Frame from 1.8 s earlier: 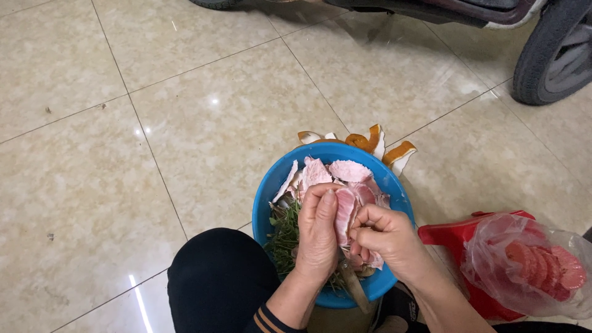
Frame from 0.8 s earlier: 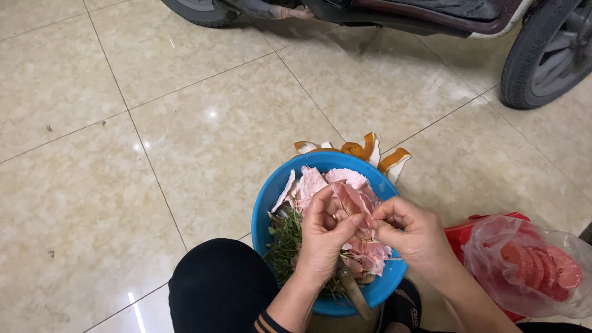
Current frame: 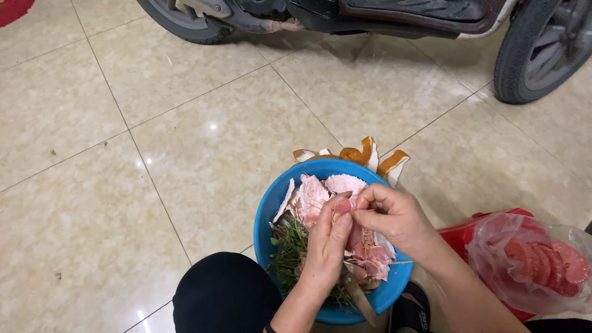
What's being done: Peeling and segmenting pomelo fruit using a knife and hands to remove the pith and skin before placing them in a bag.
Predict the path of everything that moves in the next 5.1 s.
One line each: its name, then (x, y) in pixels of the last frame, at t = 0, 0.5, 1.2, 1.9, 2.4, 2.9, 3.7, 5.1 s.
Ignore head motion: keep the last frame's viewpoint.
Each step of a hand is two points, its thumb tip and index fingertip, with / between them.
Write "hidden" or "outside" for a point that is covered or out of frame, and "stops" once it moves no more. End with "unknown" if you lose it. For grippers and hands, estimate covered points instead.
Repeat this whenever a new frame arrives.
pink pomelo segment: (345, 209) (330, 223) (329, 221) (339, 211) (353, 222) (353, 220) (355, 220) (351, 224)
left hand: (346, 217)/(352, 198) (309, 208)/(328, 205) (318, 203)/(328, 200) (339, 214)/(325, 199) (348, 217)/(343, 198) (351, 221)/(342, 201) (348, 219)/(351, 198) (343, 218)/(353, 207)
right hand: (358, 216)/(359, 215) (356, 223)/(359, 224) (370, 199)/(372, 198) (359, 219)/(355, 195) (372, 214)/(369, 201) (370, 210)/(368, 199) (378, 221)/(374, 216) (370, 221)/(365, 221)

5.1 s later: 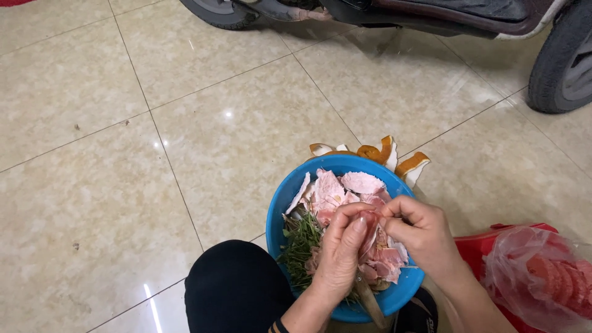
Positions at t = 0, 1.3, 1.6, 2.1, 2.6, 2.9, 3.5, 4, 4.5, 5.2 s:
pink pomelo segment: (367, 227) (342, 221) (348, 221) (350, 226) (361, 230) (345, 227) (328, 218) (350, 222) (354, 226) (354, 235)
left hand: (361, 221)/(371, 209) (321, 203)/(337, 194) (325, 202)/(344, 204) (337, 203)/(352, 205) (356, 213)/(361, 208) (331, 204)/(340, 202) (302, 194)/(324, 185) (343, 211)/(344, 190) (349, 212)/(349, 197) (349, 216)/(357, 205)
right hand: (387, 225)/(383, 225) (357, 253)/(355, 248) (369, 237)/(373, 239) (374, 227)/(374, 225) (376, 221)/(371, 214) (379, 233)/(378, 229) (364, 246)/(363, 240) (358, 220)/(356, 214) (370, 224)/(365, 216) (372, 225)/(371, 221)

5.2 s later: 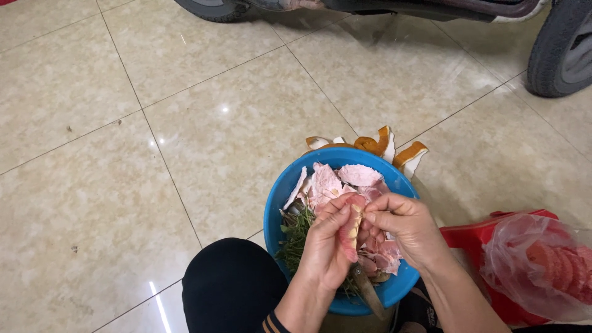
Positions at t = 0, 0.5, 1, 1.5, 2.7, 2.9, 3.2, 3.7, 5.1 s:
pink pomelo segment: (352, 227) (351, 220) (355, 206) (359, 206) (358, 210) (360, 210) (363, 210) (359, 208) (347, 225)
left hand: (346, 208)/(354, 196) (343, 205)/(343, 191) (355, 214)/(352, 199) (358, 215)/(355, 203) (360, 219)/(355, 211) (362, 221)/(358, 215) (365, 221)/(361, 217) (362, 219)/(357, 212) (336, 205)/(338, 197)

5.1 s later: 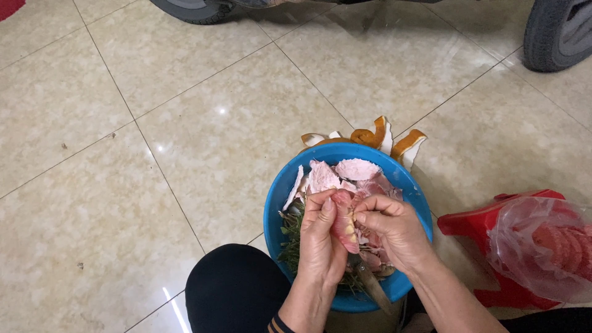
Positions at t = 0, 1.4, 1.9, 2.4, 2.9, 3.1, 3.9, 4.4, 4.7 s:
pink pomelo segment: (344, 221) (349, 218) (342, 218) (343, 213) (339, 215) (341, 216) (337, 210) (331, 213) (332, 217)
left hand: (330, 202)/(332, 194) (340, 206)/(338, 197) (327, 199)/(329, 192) (333, 201)/(330, 193) (323, 197)/(321, 191) (325, 196)/(323, 190) (325, 196)/(326, 190) (314, 193)/(317, 186) (317, 195)/(316, 186)
right hand: (361, 219)/(359, 213) (360, 226)/(359, 223) (367, 228)/(365, 219) (353, 229)/(354, 223) (360, 220)/(363, 217) (359, 228)/(356, 227) (354, 231)/(354, 226) (363, 230)/(359, 229) (359, 227)/(357, 233)

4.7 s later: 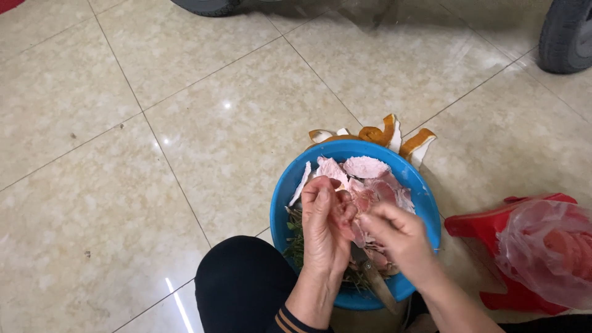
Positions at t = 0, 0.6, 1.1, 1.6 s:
knife with wooden handle: (374, 277) (367, 266) (402, 246) (382, 279)
left hand: (326, 190)/(325, 181) (317, 185)/(337, 175) (319, 185)/(334, 181) (305, 183)/(330, 179)
right hand: (366, 224)/(364, 229) (369, 273)/(367, 233) (400, 235)/(389, 218) (379, 304)/(381, 255)

